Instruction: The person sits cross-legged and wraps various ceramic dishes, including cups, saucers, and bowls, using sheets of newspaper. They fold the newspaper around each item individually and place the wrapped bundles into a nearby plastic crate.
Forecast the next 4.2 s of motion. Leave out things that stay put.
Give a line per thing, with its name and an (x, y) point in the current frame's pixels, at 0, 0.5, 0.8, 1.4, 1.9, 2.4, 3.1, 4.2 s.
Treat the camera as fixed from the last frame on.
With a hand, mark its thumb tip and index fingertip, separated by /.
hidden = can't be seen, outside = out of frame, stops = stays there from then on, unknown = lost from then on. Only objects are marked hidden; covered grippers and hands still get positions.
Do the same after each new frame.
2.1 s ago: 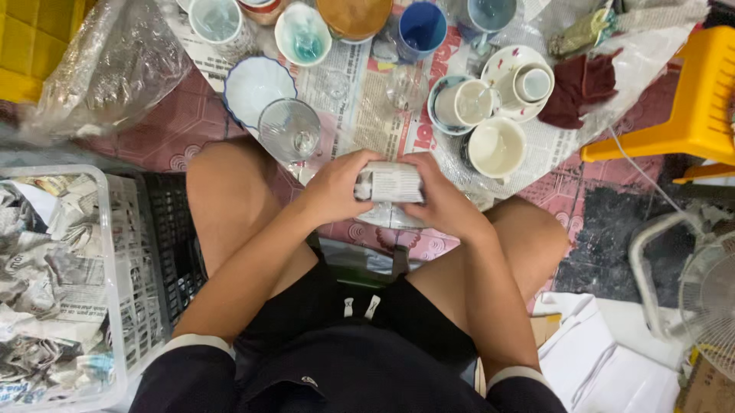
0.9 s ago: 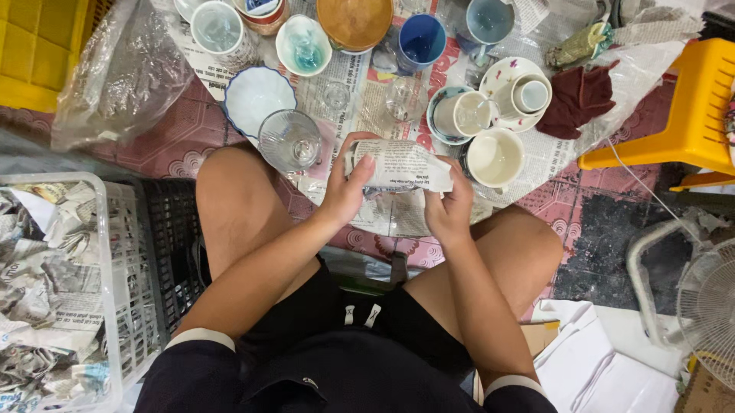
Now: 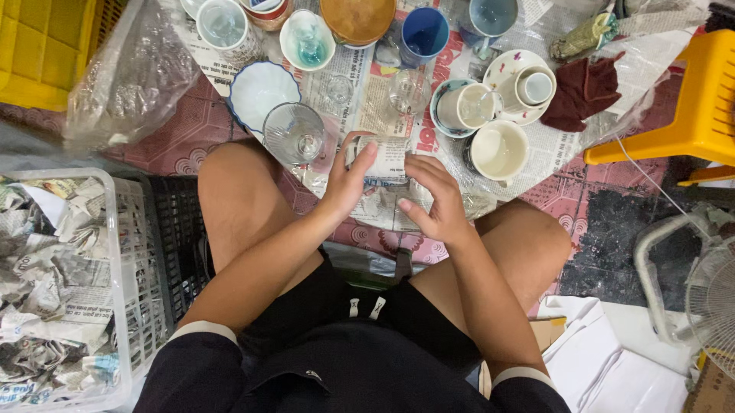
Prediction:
small newspaper-wrapped cup: (381, 159) (399, 173) (397, 184) (454, 182) (552, 87) outside outside hidden
left hand: (371, 147)/(375, 139) (397, 169)/(393, 148) (414, 197)/(408, 156) (452, 188)/(450, 146) (564, 99)/(547, 70) (597, 15)/outside (569, 20)/outside (395, 250)/(409, 244)
right hand: (403, 205)/(405, 170) (422, 183)/(414, 146) (417, 168)/(403, 166) (455, 195)/(481, 172) (546, 168)/(583, 145) (536, 157)/(581, 138) (538, 148)/(575, 132) (449, 235)/(473, 225)

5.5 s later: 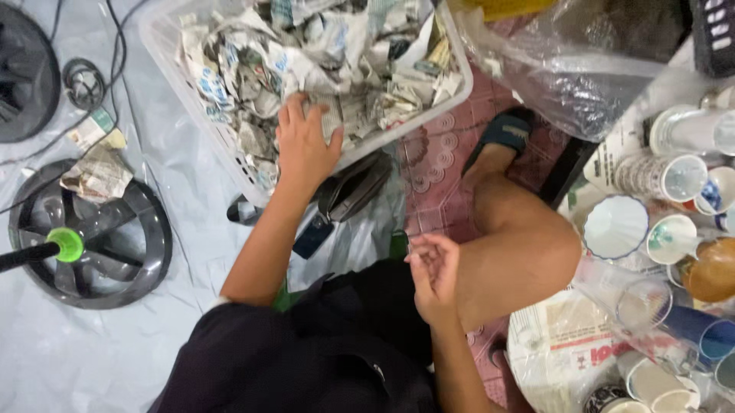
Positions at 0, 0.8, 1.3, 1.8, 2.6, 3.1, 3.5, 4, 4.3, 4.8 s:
newspaper sheet with red masthead: hidden (341, 127) (325, 137) (383, 189) (533, 364) (542, 325) (582, 315) (533, 312) (530, 339) (549, 355)
left hand: (337, 128)/(326, 108) (367, 150)/(357, 140) (349, 166)/(364, 159) (352, 198)/(355, 194) (541, 308)/(549, 295) (537, 312)/(553, 299) (556, 312)/(567, 297) (526, 334)/(545, 311) (544, 302)/(554, 288) (556, 300)/(560, 288)
right hand: (412, 255)/(426, 234) (398, 276)/(401, 267) (406, 279)/(408, 272) (405, 278)/(420, 262) (523, 371)/(541, 378) (532, 350)/(545, 343) (532, 336)/(605, 381) (514, 325)/(523, 321) (556, 373)/(549, 357) outside/(567, 396)

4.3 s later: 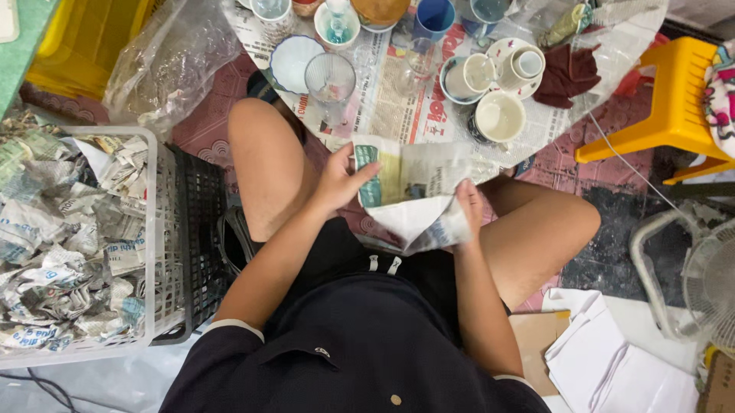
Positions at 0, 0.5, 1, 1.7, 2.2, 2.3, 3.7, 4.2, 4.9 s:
newspaper sheet with red masthead: (413, 193) (434, 185) (431, 198) (436, 182) (429, 181) (430, 161) (418, 158) (415, 152) (401, 171)
shallow amber-brown dish: (380, 8) hidden hidden hidden hidden hidden outside outside (434, 92)
left hand: (377, 166)/(375, 151) (376, 157)/(370, 147) (403, 189)/(394, 156) (373, 246)/(384, 246) (417, 195)/(410, 193) (433, 210)/(438, 191) (419, 212)/(435, 190) (418, 203)/(434, 190) (417, 224)/(438, 191)
right hand: (465, 185)/(452, 182) (520, 202)/(498, 186) (474, 187)/(474, 196) (512, 142)/(514, 158) (502, 139)/(503, 150) (489, 133)/(491, 143) (397, 52)/(392, 50) (401, 38)/(388, 19) (446, 145)/(446, 133)

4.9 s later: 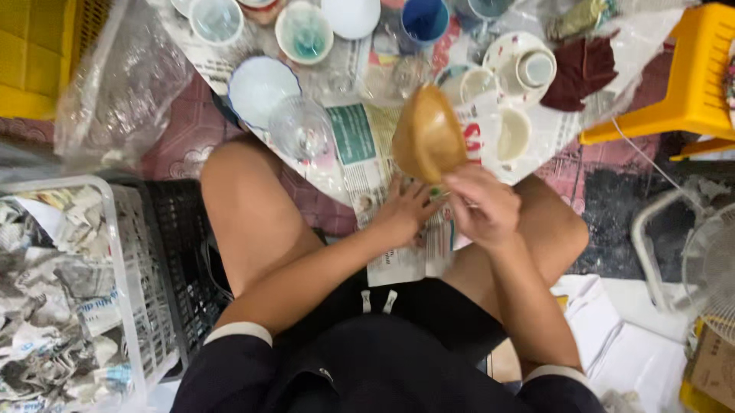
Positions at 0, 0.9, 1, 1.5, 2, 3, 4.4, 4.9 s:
newspaper sheet with red masthead: (396, 184) (405, 176) (409, 180) (414, 214) (408, 214) (387, 172) (385, 149) (383, 159)
shallow amber-brown dish: (430, 134) (419, 174) (419, 172) (415, 176) (418, 176) (414, 157) (423, 155) (406, 163)
left hand: (418, 240)/(439, 203) (412, 201)/(412, 194) (406, 203)/(413, 187) (403, 215)/(416, 200) (409, 215)/(414, 207) (372, 200)/(375, 186) (402, 223)/(415, 217) (393, 219)/(404, 186)
right hand: (446, 181)/(447, 175) (431, 213)/(416, 202) (422, 230)/(422, 200) (502, 256)/(491, 214) (473, 232)/(473, 224) (400, 237)/(404, 185) (421, 180)/(426, 160) (411, 203)/(409, 178)

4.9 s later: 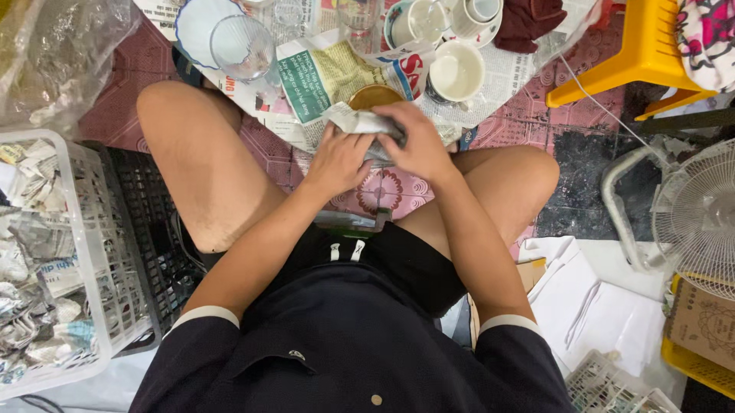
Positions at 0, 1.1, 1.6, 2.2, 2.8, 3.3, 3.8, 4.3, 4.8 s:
newspaper sheet with red masthead: (354, 98) (354, 98) (351, 106) (361, 103) (380, 127) (376, 129) (373, 126) (372, 122) (365, 129)
left hand: (369, 163)/(377, 127) (369, 164)/(374, 145) (340, 116)/(316, 98) (344, 109)/(332, 100) (363, 140)/(364, 140) (377, 152)/(372, 143) (366, 137)/(355, 98) (365, 142)/(357, 106) (335, 163)/(312, 119)
right hand: (384, 138)/(380, 112) (377, 148)/(380, 121) (396, 152)/(383, 131) (401, 157)/(387, 149) (400, 170)/(385, 127) (398, 173)/(377, 129) (371, 168)/(377, 137) (372, 169)/(373, 142) (395, 166)/(370, 141)

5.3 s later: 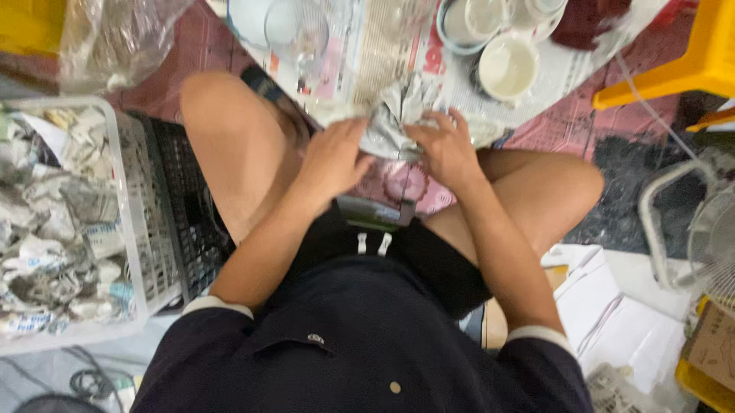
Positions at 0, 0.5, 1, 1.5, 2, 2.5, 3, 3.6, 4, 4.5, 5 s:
newspaper sheet with red masthead: (400, 118) outside outside outside outside outside hidden hidden hidden hidden hidden
crumpled newspaper piece with blue print: hidden hidden hidden hidden hidden hidden hidden (136, 253) (51, 284) (357, 152) (390, 140)
left hand: (370, 160)/(363, 117) (461, 22)/outside (451, 59)/(459, 20) (415, 31)/outside (387, 25)/(407, 30) (201, 25)/(230, 17) (185, 242)/(184, 237) (169, 245)/(156, 250) (68, 305)/(57, 307) (308, 168)/(310, 156) (352, 119)/(352, 101)
right hand: (423, 152)/(406, 129) (485, 18)/outside outside outside outside (217, 49)/outside (216, 222)/(200, 196) (222, 262)/(206, 258) (208, 266)/(179, 245) (398, 135)/(381, 121) (428, 105)/(417, 126)

